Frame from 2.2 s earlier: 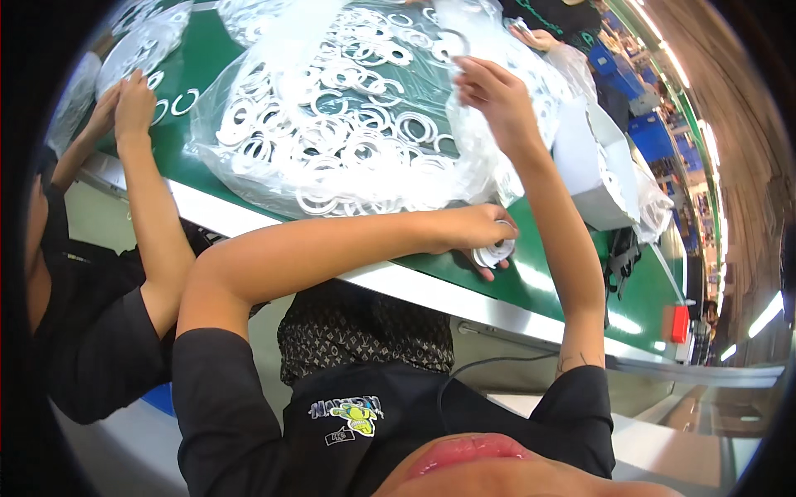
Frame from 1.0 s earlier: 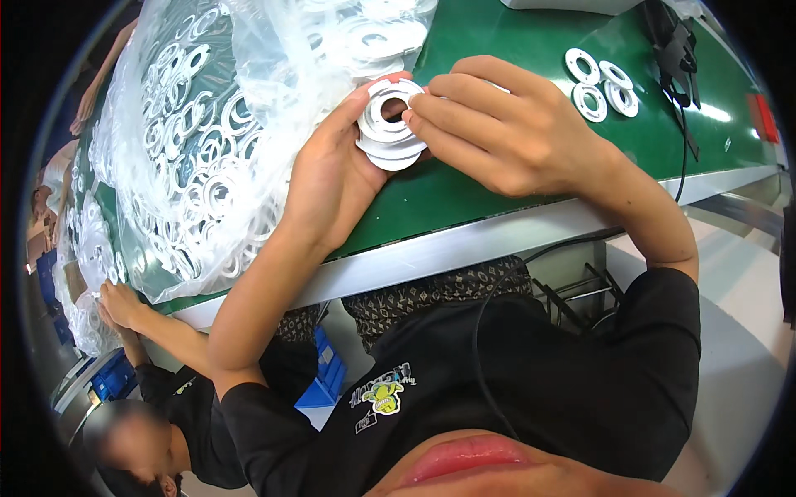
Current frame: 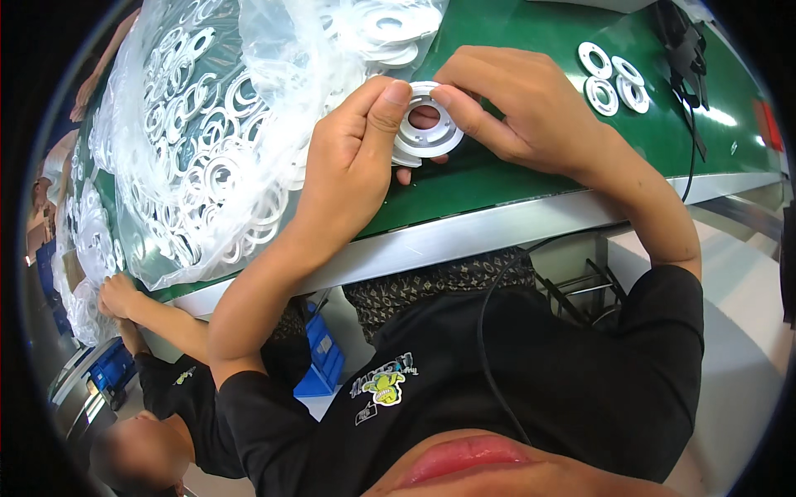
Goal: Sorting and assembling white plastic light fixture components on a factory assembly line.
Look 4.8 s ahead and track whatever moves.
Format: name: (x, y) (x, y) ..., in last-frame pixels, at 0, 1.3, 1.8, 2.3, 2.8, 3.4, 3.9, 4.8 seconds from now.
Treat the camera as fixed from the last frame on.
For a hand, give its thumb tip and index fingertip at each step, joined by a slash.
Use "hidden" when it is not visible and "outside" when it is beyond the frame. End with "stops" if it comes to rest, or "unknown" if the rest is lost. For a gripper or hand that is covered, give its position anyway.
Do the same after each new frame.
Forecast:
white plastic base plate with inner disc: (423, 124) (431, 107) (436, 109) (425, 46) (466, 105) (445, 103) (426, 71) hidden
white plastic C-shaped clip: (425, 99) (434, 128) (437, 127) (414, 63) (449, 105) (423, 105) (406, 72) hidden
left hand: (406, 85)/(433, 111) (418, 90)/(437, 59) (423, 88)/(442, 60) (378, 52)/(393, 38) (431, 101)/(437, 86) (408, 80)/(421, 80) (349, 56)/(405, 59) (136, 56)/(157, 39)
right hand: (444, 100)/(450, 92) (451, 107)/(449, 107) (445, 100)/(443, 103) (453, 58)/(432, 67) (455, 92)/(462, 93) (456, 68)/(446, 85) (448, 80)/(438, 84) (589, 79)/(607, 32)

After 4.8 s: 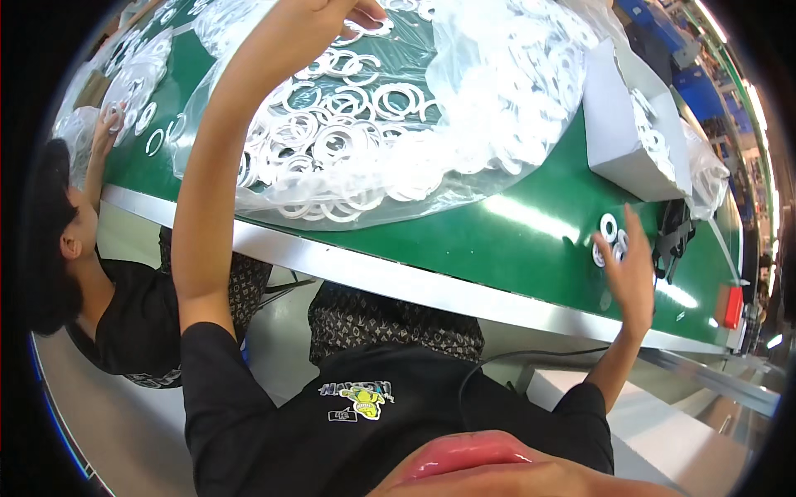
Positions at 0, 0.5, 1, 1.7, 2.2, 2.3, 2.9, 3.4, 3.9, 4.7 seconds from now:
white plastic oval base plate: hidden hidden hidden (487, 219) (486, 211) (482, 205) (491, 206) (498, 209) (510, 212) (495, 198)
small white plastic ring disc: hidden hidden (595, 166) (515, 214) (557, 201) (570, 187) (500, 203) (502, 202) (513, 204) (501, 193)
small white plastic ring disc: hidden hidden (598, 192) (553, 210) (560, 206) (579, 190) hidden hidden hidden (585, 210)
white plastic C-shaped clip: hidden hidden hidden hidden hidden hidden hidden hidden (438, 64) (519, 187)
left hand: outside (380, 31)/(381, 26) outside (509, 169)/(522, 204) (509, 175)/(518, 190) (510, 178)/(516, 185) (522, 197)/(525, 188) (513, 193)/(519, 197) (523, 184)/(531, 191) (499, 166)/(515, 170)
right hand: (598, 236)/(625, 208) (570, 213)/(580, 197) (612, 162)/(588, 165) (523, 195)/(518, 199) (553, 185)/(543, 167) (570, 183)/(562, 165) (568, 177)/(567, 173) (453, 114)/(450, 97) (468, 65)/(462, 59) (506, 228)/(519, 221)

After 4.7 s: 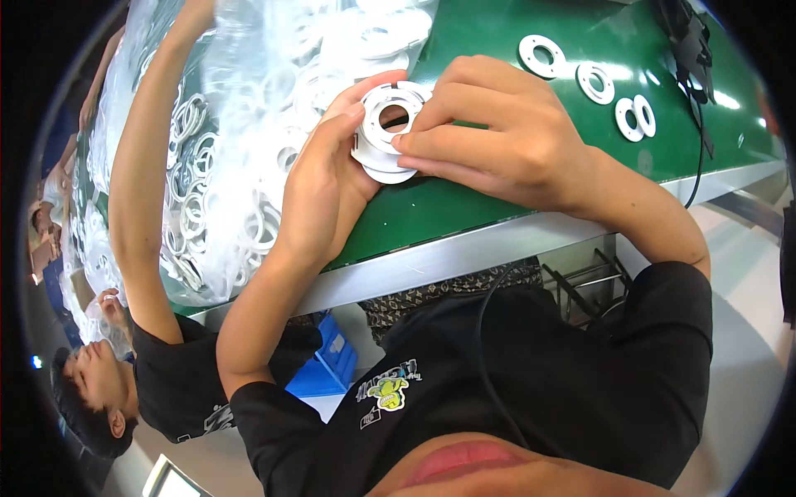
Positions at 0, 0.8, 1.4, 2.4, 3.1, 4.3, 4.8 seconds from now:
white plastic oval base plate: (391, 132) (400, 137) (404, 167) (389, 142) (420, 108) (426, 119) (442, 108)
small white plastic ring disc: (394, 119) (404, 129) (409, 161) (393, 149) (426, 117) (417, 130) (430, 109)
white plastic C-shaped clip: (404, 99) (406, 108) (408, 141) (393, 149) (429, 120) (415, 135) (428, 110)
left hand: (354, 100)/(400, 74) (372, 102)/(405, 86) (379, 136)/(409, 138) (371, 119)/(387, 109) (408, 102)/(419, 85) (396, 104)/(414, 101) (396, 96)/(428, 109)
right hand: (427, 159)/(433, 144) (415, 192)/(430, 157) (416, 136)/(434, 128) (408, 128)/(422, 134) (439, 87)/(456, 113) (434, 121)/(434, 109) (457, 102)/(456, 113)

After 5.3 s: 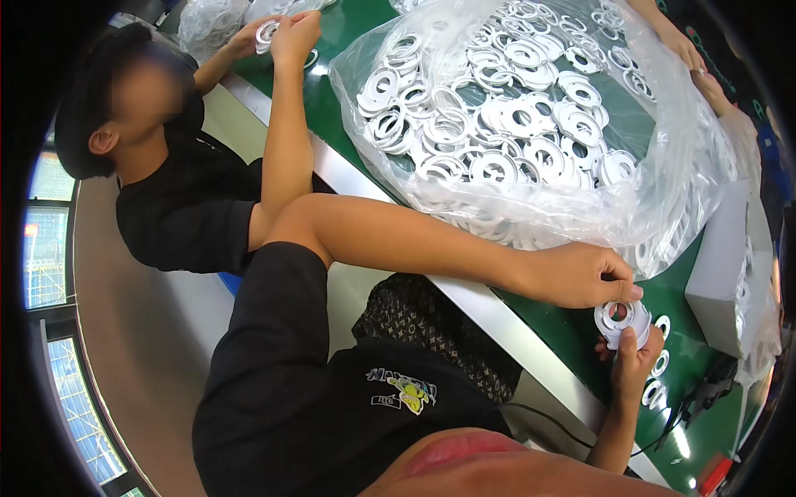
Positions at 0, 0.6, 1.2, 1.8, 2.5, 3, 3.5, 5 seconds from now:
white plastic oval base plate: (622, 321) (625, 324) (620, 328) (627, 322) (749, 311) hidden hidden hidden
small white plastic ring disc: (618, 313) (619, 320) (614, 322) (622, 317) (754, 305) hidden hidden hidden
small white plastic ring disc: (662, 328) (662, 328) (662, 328) (662, 328) (662, 328) (662, 328) (659, 313) (608, 292)
white plastic C-shaped clip: (616, 312) (616, 319) (611, 321) (619, 315) (755, 304) hidden hidden hidden
left hand: (637, 298)/(614, 308) (631, 304)/(621, 305) (635, 308)/(618, 319) (636, 298)/(628, 312) (632, 261)/(629, 275) (625, 323)/(633, 322) (569, 137)/(597, 113) (641, 246)/(629, 288)
right hand: (629, 324)/(614, 324) (638, 324)/(620, 322) (626, 334)/(613, 326) (635, 326)/(617, 317) (730, 328)/(717, 299) (647, 318)/(668, 297) (654, 314)/(665, 294) (601, 324)/(602, 307)

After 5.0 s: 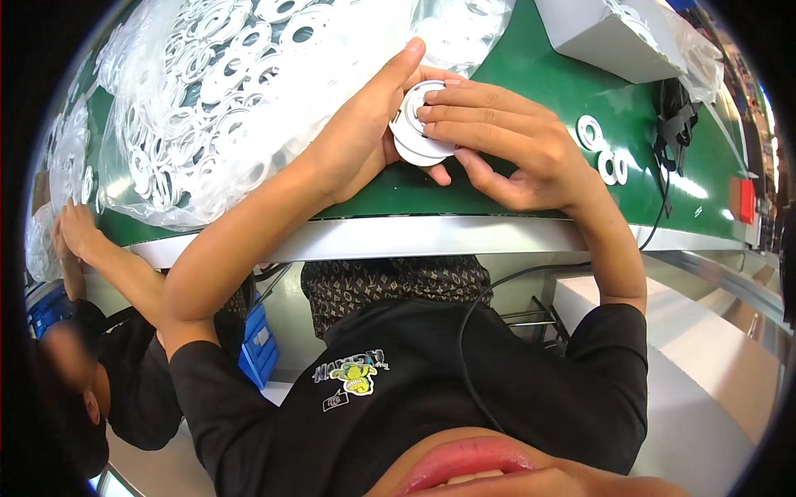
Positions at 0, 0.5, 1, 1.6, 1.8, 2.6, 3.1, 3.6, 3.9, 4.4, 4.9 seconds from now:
small white plastic ring disc: (429, 112) (457, 117) (471, 120) (483, 117) (482, 119) (446, 102) (451, 108) (448, 113) (462, 120) (450, 133) (450, 87)
white plastic oval base plate: (423, 124) (451, 128) (468, 135) (482, 126) (481, 127) (442, 114) (442, 123) (441, 126) (453, 131) (441, 141) (436, 76)
white plastic C-shaped clip: hidden hidden hidden (225, 42) (231, 18) (504, 48) (458, 92) (455, 97) (465, 104) (452, 119) (450, 92)
left hand: (414, 39)/(466, 88) (469, 88)/(486, 102) (506, 118)/(500, 119) (514, 134)/(504, 127) (514, 134)/(504, 129) (424, 47)/(475, 82) (431, 80)/(464, 82) (437, 95)/(454, 82) (451, 114)/(466, 109) (432, 108)/(439, 119) (413, 66)/(418, 54)
right hand: (466, 147)/(440, 131) (526, 67)/(506, 59) (242, 23)/(233, 19) (233, 31)/(233, 24) (220, 19)/(228, 14) (511, 52)/(511, 34) (487, 129)/(498, 120) (489, 132)/(493, 111) (481, 105)/(475, 89) (468, 131)/(476, 125) (474, 120)/(477, 118)

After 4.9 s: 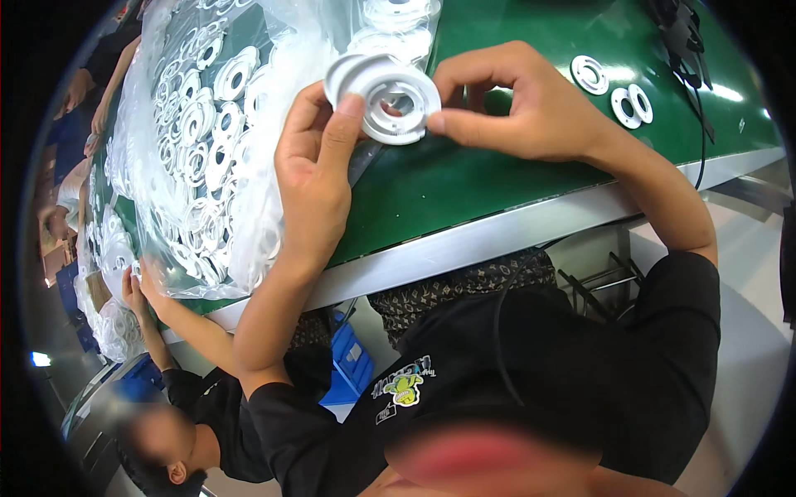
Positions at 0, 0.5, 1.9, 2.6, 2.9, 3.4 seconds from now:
small white plastic ring disc: (397, 104) (414, 145) (426, 139) (411, 125) outside hidden
white plastic oval base plate: (382, 97) (410, 132) (441, 140) (430, 123) outside hidden
white plastic C-shaped clip: (404, 106) (415, 152) (423, 138) (406, 125) outside hidden
left hand: (351, 102)/(360, 80) (396, 122)/(400, 89) (403, 121)/(415, 116) (371, 89)/(402, 96) (348, 97)/(378, 90) (348, 158)/(237, 59)
right hand: (439, 126)/(446, 119) (434, 131)/(443, 128) (436, 131)/(444, 124) (418, 134)/(422, 133) outside (441, 84)/(434, 82)

